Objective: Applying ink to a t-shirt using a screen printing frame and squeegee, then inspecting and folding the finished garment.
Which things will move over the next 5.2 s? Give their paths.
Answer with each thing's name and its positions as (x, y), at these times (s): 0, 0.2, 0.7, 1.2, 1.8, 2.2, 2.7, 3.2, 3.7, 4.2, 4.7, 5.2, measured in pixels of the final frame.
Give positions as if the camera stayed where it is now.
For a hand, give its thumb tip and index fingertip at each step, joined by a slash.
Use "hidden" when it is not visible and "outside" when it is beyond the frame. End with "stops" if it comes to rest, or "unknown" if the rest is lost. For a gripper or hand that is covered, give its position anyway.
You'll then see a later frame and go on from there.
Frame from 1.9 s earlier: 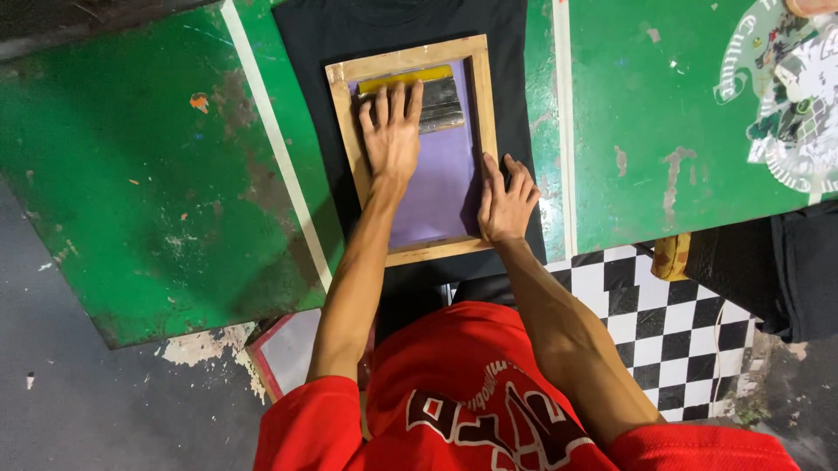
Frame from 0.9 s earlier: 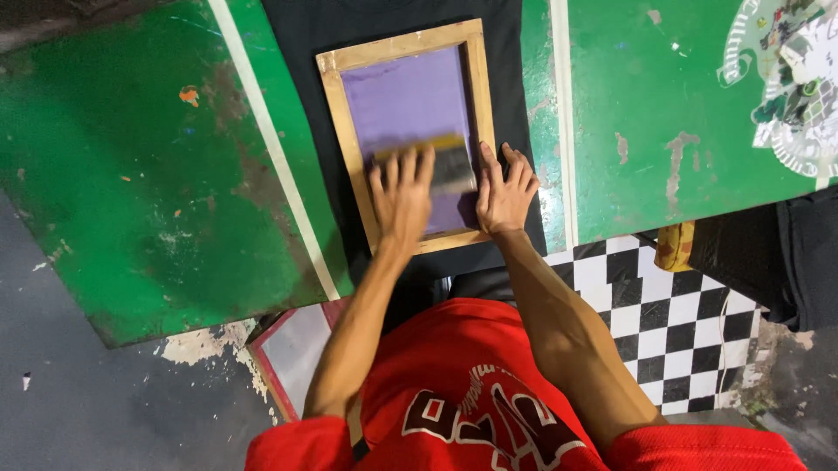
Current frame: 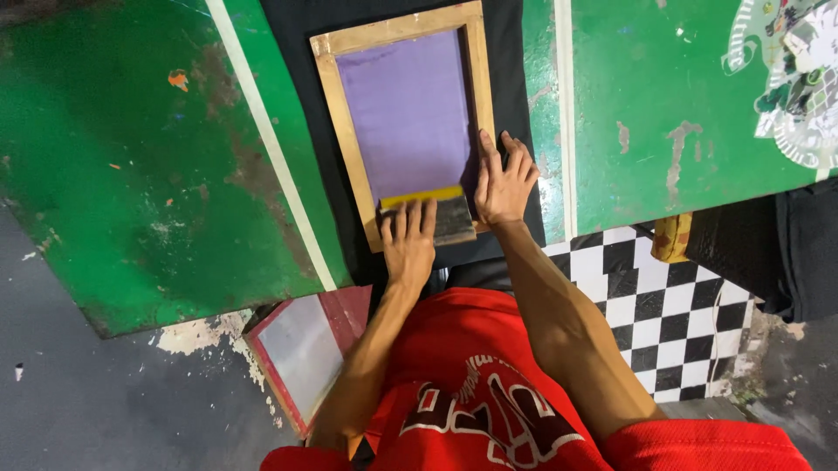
yellow-bladed squeegee: (428, 218) (425, 204) (410, 86) (427, 222) (407, 85) (418, 178) (409, 148) (400, 112) (400, 122) stops
small wooden frame with purple screen: (405, 123) (405, 123) (405, 123) (405, 123) (405, 123) (405, 123) (405, 123) (405, 123) (418, 139) (409, 143) (418, 172) (423, 178)
left hand: (421, 230)/(428, 200) (417, 220)/(429, 186) (402, 110)/(412, 65) (421, 236)/(428, 205) (399, 103)/(411, 59) (411, 194)/(420, 158) (404, 171)/(413, 131) (381, 145)/(389, 96) (403, 214)/(385, 182) (386, 269)/(381, 251) (383, 310)/(372, 287) (385, 323)/(375, 301)
right hand: (485, 165)/(484, 133) (485, 165)/(485, 135) (485, 165)/(485, 135) (483, 164)/(484, 133) (485, 164)/(485, 132) (481, 166)/(481, 136) (479, 170)/(479, 141) (482, 178)/(482, 151) (484, 197)/(491, 167) (473, 264)/(476, 243) (488, 302)/(493, 271) (494, 303)/(501, 272)

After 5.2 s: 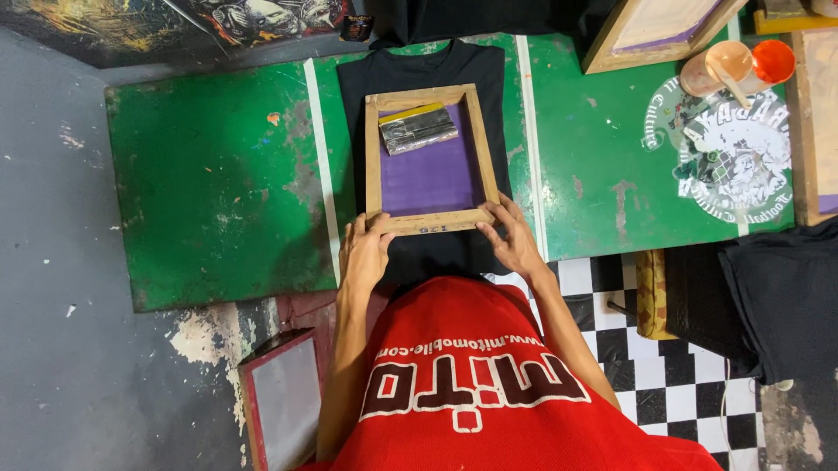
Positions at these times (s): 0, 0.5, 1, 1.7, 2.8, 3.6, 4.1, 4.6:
small wooden frame with purple screen: (429, 158) (430, 158) (425, 161) (426, 164) (539, 196) (560, 175) (579, 161) (579, 161)
left hand: (389, 233)/(384, 213) (390, 232)/(385, 212) (395, 240)/(393, 225) (390, 160)/(372, 149) (549, 188)/(530, 180) (582, 169)/(561, 158) (572, 174)/(548, 164) (421, 196)/(408, 191)
right hand: (479, 224)/(485, 204) (480, 222)/(486, 202) (473, 232)/(475, 214) (463, 147)/(490, 135) (645, 177)/(657, 165) (673, 165)/(685, 154) (667, 176)/(682, 160) (526, 187)/(532, 195)

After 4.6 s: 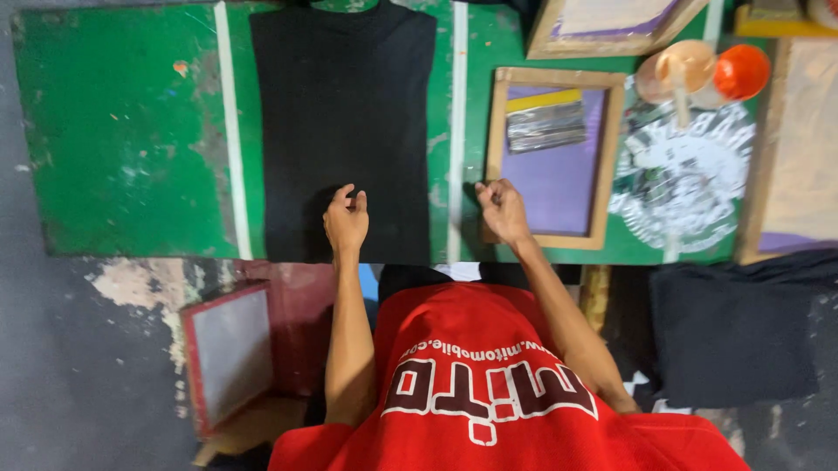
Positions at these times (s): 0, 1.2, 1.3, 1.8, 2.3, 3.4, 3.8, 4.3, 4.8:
plain black t-shirt: (344, 135) (399, 186) (419, 198) (710, 318) (783, 430) hidden hidden hidden hidden
pile of black t-shirts: (740, 331) (740, 331) (740, 331) (740, 331) (740, 331) (712, 363) (736, 359) (662, 262) (555, 270)
left hand: (364, 191)/(353, 183) (292, 149)/(288, 143) (318, 153)/(313, 147) (698, 258)/(713, 249) outside (792, 380)/(776, 365) (784, 353)/(770, 352) (745, 369)/(740, 364) (549, 386)/(557, 373)
right hand: (482, 187)/(489, 195) (511, 197)/(510, 197) (549, 219)/(549, 220) outside outside outside outside outside (616, 411)/(599, 398)

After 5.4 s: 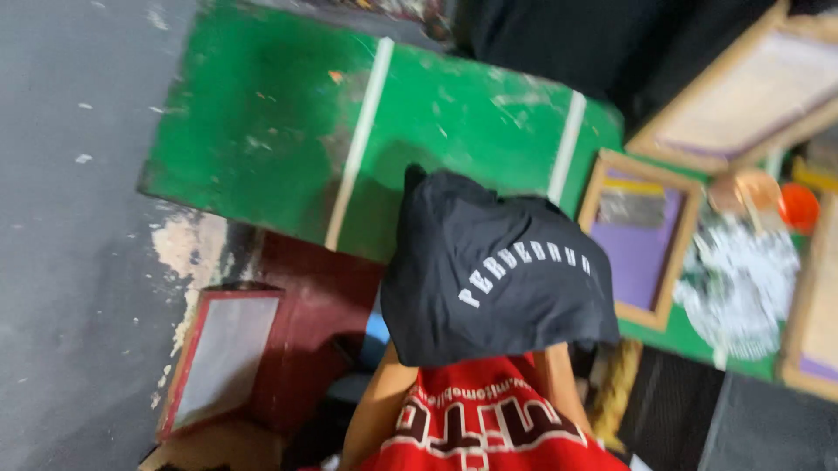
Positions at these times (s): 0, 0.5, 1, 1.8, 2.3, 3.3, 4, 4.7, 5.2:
pile of black t-shirts: (491, 272) (401, 187) (266, 106) stops
black t-shirt with white lettering: hidden hidden (235, 101) (227, 96) (345, 162) (542, 123) (522, 125) (504, 125) (500, 118)
left hand: (352, 273)/(367, 268) (312, 180)/(325, 175) (286, 166)/(298, 174) (249, 135)/(265, 129) (313, 147)/(323, 142) (478, 106)/(475, 98) (499, 54)/(498, 56) (516, 97)/(495, 102) (550, 96)/(542, 48)
right hand: (490, 277)/(484, 264) (384, 135)/(387, 126) (290, 125)/(293, 123) (189, 67)/(193, 60) (288, 151)/(290, 151) (592, 142)/(627, 117) (534, 151)/(541, 151) (522, 128)/(531, 91) (542, 118)/(534, 99)

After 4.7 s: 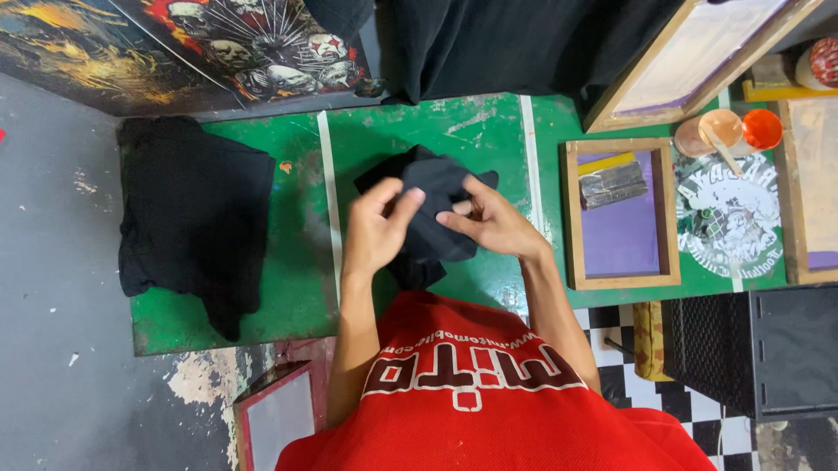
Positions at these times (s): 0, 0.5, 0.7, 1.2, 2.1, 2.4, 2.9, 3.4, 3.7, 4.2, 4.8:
black t-shirt with white lettering: (427, 209) (418, 216) (423, 217) (428, 213) (450, 199) (454, 201) (437, 218) (455, 179) (456, 196) stops
left hand: (424, 199)/(405, 207) (454, 217)/(426, 170) (425, 211)/(408, 209) (436, 228)/(433, 221) (441, 176)/(436, 166) (423, 195)/(419, 186) (431, 208)/(439, 198) (401, 205)/(390, 166) (444, 230)/(399, 180) (419, 228)/(380, 187) (397, 241)/(397, 221)
right hand: (443, 226)/(437, 181) (459, 214)/(443, 194) (459, 232)/(450, 204) (458, 241)/(455, 235) (472, 202)/(471, 155) (512, 168)/(507, 161) (510, 228)/(469, 253) (556, 173)/(477, 171) (441, 233)/(445, 239) (505, 227)/(515, 239) (499, 252)/(497, 241)

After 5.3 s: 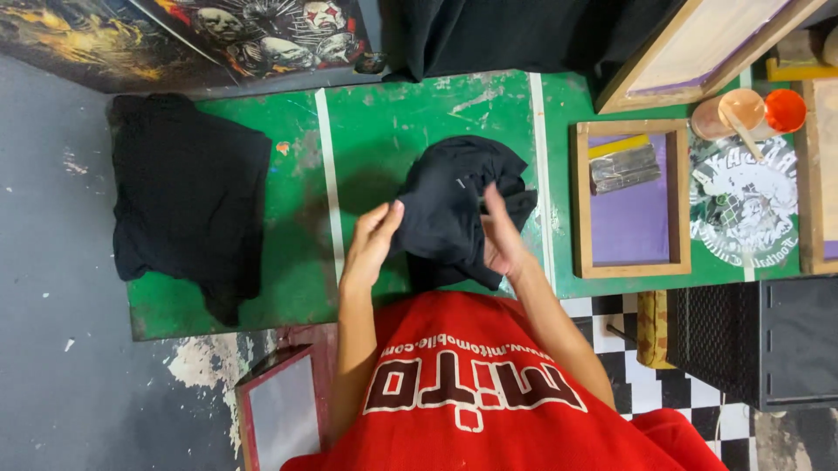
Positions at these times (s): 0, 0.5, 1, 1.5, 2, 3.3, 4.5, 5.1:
black t-shirt with white lettering: (458, 209) (458, 196) (458, 185) (458, 180) (460, 188) (459, 178) (456, 188) (464, 183)
left hand: (401, 201)/(404, 218) (386, 214)/(393, 228) (407, 225)/(401, 194) (442, 229)/(442, 223) (447, 232)/(439, 228) (440, 216)/(431, 205) (399, 200)/(418, 185) (446, 229)/(445, 215)
right hand: (493, 185)/(444, 207) (461, 209)/(466, 199) (473, 218)/(465, 215) (457, 221)/(465, 217) (456, 224)/(459, 221) (487, 189)/(477, 180) (450, 224)/(448, 216) (458, 228)/(456, 221)

